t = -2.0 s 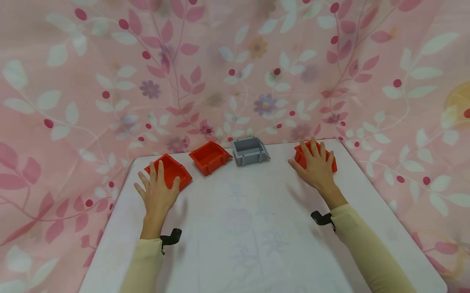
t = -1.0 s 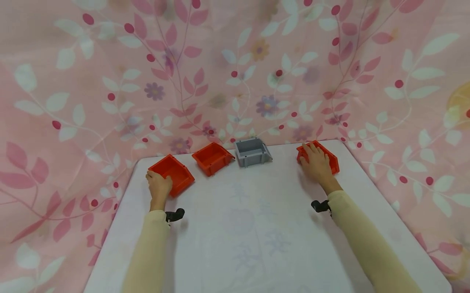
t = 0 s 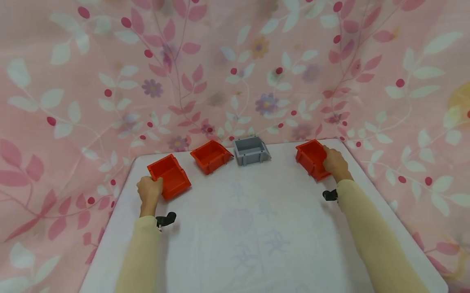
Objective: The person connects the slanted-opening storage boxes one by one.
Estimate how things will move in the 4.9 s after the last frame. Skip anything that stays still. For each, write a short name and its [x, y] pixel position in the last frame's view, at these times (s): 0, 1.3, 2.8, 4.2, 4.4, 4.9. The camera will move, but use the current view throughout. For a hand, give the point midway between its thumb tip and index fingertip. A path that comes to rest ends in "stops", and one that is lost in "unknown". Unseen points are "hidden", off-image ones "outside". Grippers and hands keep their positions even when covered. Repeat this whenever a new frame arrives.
red storage box: [170, 177] [216, 201] [226, 213] stops
red storage box: [314, 159] [313, 159] [313, 162] [295, 161] [293, 165] [282, 179]
left hand: [154, 182] [201, 200] [211, 201] stops
right hand: [325, 154] [325, 154] [326, 161] [310, 163] [308, 166] [297, 179]

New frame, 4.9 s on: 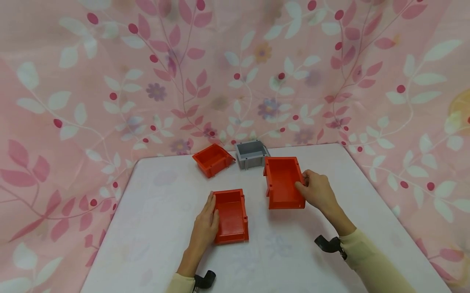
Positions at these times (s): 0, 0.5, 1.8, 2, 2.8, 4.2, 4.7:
red storage box: [284, 182] [273, 197] [264, 204] stops
right hand: [299, 182] [287, 196] [278, 203] [278, 204] [275, 203] [277, 204] [260, 188]

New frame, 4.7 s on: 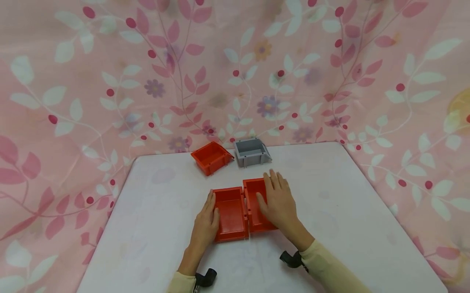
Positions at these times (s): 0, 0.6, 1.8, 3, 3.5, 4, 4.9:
red storage box: [211, 158] [211, 158] [211, 158] [214, 165] [216, 171] [217, 162] [249, 155]
right hand: [259, 186] [234, 188] [236, 181] [215, 166] [221, 159] [226, 156] [261, 150]

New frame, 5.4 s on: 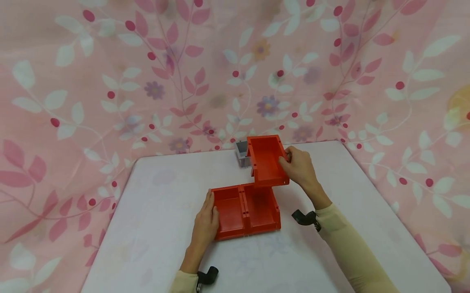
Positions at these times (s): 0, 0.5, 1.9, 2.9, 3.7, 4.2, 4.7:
red storage box: [268, 160] [279, 170] [293, 193] [291, 199] [293, 201] [291, 204] [283, 204]
right hand: [281, 157] [292, 166] [305, 188] [301, 185] [257, 182] stops

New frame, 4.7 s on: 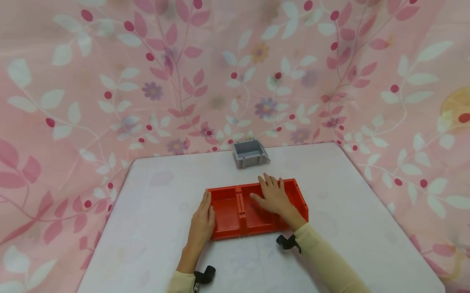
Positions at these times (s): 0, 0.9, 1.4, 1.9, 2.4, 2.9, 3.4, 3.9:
gray storage box: [250, 153] [249, 153] [253, 163] [255, 166] [264, 156] [271, 151] [278, 153] [290, 158]
right hand: [254, 186] [253, 154] [254, 153] [264, 161] [273, 149] [282, 144] [289, 145] [302, 150]

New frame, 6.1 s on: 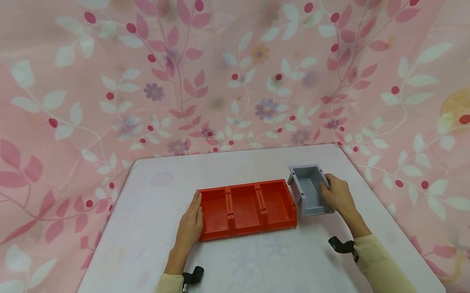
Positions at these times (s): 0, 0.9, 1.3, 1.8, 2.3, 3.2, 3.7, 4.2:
right hand: [322, 181] [320, 185] [321, 186] [321, 186] [319, 181] [285, 174] stops

